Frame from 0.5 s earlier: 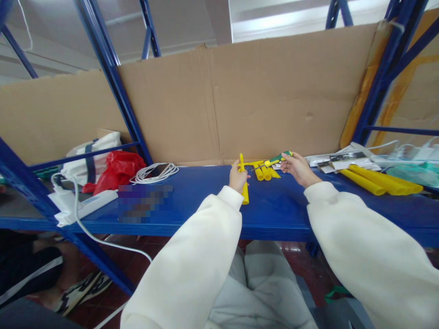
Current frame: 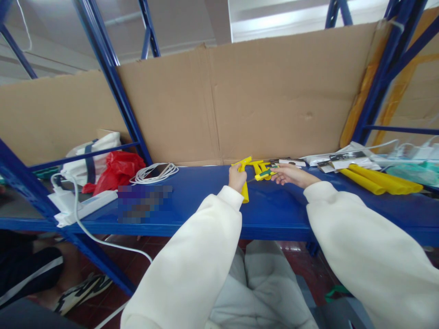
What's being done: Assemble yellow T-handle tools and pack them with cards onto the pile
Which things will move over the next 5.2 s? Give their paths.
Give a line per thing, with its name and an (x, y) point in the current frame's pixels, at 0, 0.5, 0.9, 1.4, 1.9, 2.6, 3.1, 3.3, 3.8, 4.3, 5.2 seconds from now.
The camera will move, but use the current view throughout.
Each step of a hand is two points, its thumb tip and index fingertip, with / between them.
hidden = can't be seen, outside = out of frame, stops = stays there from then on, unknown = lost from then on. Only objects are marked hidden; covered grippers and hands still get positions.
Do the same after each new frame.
yellow T-handle scraper: (244, 183) (244, 183) (244, 185) (245, 185) (246, 187) (247, 188) (247, 190) (247, 192) (247, 192) (246, 188) (235, 175)
black and white packaging card: hidden hidden hidden hidden hidden hidden hidden (288, 162) (287, 151) (276, 153) (263, 156)
right hand: (266, 170)/(271, 171) (264, 181)/(270, 181) (264, 180)/(271, 183) (264, 181)/(272, 183) (276, 170)/(279, 175) (298, 162)/(296, 164) unknown

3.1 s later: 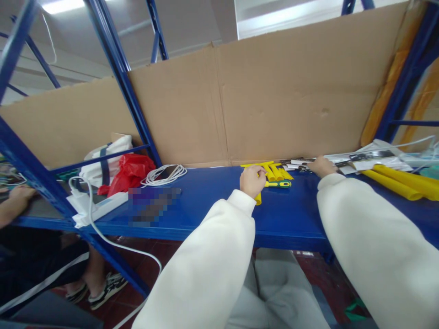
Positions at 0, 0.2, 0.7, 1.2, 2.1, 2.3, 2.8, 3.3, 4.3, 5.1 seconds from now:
yellow T-handle scraper: (258, 194) (258, 195) (258, 195) (257, 191) (245, 177) (240, 175) (251, 172) (272, 179) (284, 187) (284, 186)
black and white packaging card: hidden (302, 163) (301, 151) (289, 153) (275, 156) (270, 164) (263, 167) (263, 169) (263, 171) (259, 171)
left hand: (259, 172)/(268, 174) (260, 172)/(268, 174) (260, 172)/(268, 175) (258, 176)/(256, 169) (239, 165)/(241, 166) (230, 167)/(230, 166) (249, 163)/(246, 162) (264, 161)/(260, 164) (264, 168)/(260, 169) (252, 168)/(250, 165)

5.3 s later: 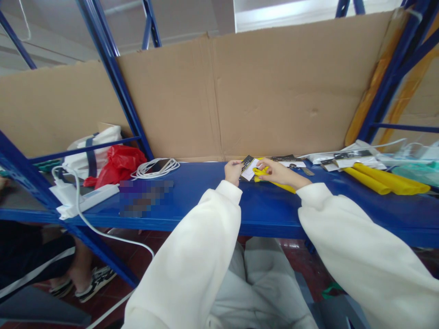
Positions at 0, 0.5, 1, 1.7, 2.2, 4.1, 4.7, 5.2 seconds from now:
yellow T-handle scraper: (273, 180) (264, 171) (263, 172) (262, 170) (270, 162) (393, 174) stops
black and white packaging card: (250, 167) (249, 167) (250, 168) (248, 167) (262, 154) hidden (361, 150) (361, 150)
yellow T-handle scraper: (242, 167) (242, 167) (242, 167) (242, 167) (242, 167) (242, 166) (251, 161) (260, 157)
left hand: (244, 165)/(242, 162) (242, 164)/(236, 160) (244, 165)/(239, 160) (242, 163)/(237, 159) (242, 158)/(238, 159) (247, 178)/(248, 173) unknown
right hand: (257, 178)/(256, 168) (259, 175)/(251, 169) (260, 175)/(249, 164) (258, 173)/(251, 174) (271, 165)/(264, 163) (310, 136)/(305, 134) (276, 165)/(269, 165) (282, 152)/(278, 153)

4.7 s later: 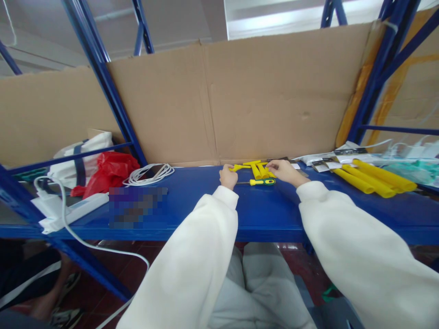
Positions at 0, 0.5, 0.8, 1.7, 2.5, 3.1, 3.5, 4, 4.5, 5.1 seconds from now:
yellow T-handle scraper: (246, 165) (254, 160) (256, 162) (249, 172) (246, 176) stops
metal scraper blade: hidden hidden hidden hidden hidden hidden (276, 158) (259, 170) (259, 172) (262, 174)
right hand: (270, 168)/(264, 168) (276, 154)/(272, 156) (276, 156)/(276, 155) (262, 166)/(259, 162) (300, 167)/(300, 166) unknown

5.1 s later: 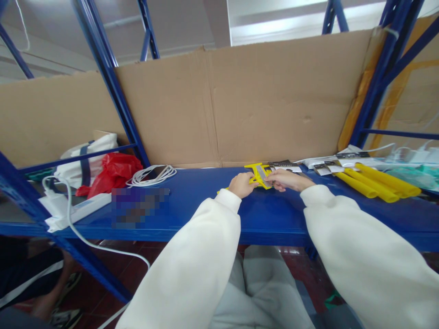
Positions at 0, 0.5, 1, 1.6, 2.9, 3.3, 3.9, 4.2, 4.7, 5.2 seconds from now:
metal scraper blade: (263, 176) (263, 176) (265, 178) (270, 183) (265, 181) stops
yellow plastic clamp plate: (272, 175) (272, 175) (272, 175) (272, 175) (272, 175) (273, 175) (283, 173) (280, 176) (275, 177) (270, 175)
left hand: (257, 184)/(256, 179) (255, 182)/(254, 172) (255, 184)/(262, 175) (260, 185)/(269, 178) (256, 184)/(261, 178) (256, 184)/(261, 178) (256, 184)/(262, 178) (257, 185)/(262, 178) (257, 185)/(262, 177) (258, 186)/(260, 174)
right hand: (259, 180)/(268, 183) (259, 182)/(269, 182) (261, 177)/(269, 178) (259, 170)/(268, 176) (276, 179)/(277, 181) (280, 179)/(279, 182) (285, 160)/(283, 162) (280, 164)/(279, 168) (272, 176)/(274, 173) (263, 168)/(265, 170)

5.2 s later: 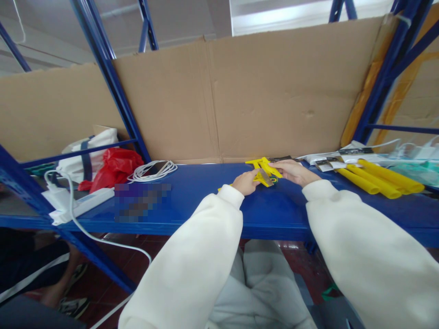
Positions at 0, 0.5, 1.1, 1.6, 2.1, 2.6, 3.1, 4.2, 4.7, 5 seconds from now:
yellow plastic clamp plate: (272, 170) (266, 175) (265, 177) (265, 177) (265, 177) (267, 179) (268, 179) (268, 180) (267, 183) (268, 184)
left hand: (258, 182)/(261, 170) (259, 183)/(258, 167) (259, 183)/(258, 167) (260, 182)/(259, 168) (260, 181)/(259, 168) (260, 181)/(266, 174) (261, 181)/(266, 174) (261, 182)/(266, 175) (261, 186)/(266, 179) (261, 186)/(265, 180)
right hand: (265, 164)/(266, 166) (262, 170)/(264, 172) (259, 171)/(267, 174) (257, 170)/(269, 175) (259, 171)/(269, 171) (292, 169)/(286, 167) (292, 170)/(286, 168) (294, 170)/(289, 170) unknown

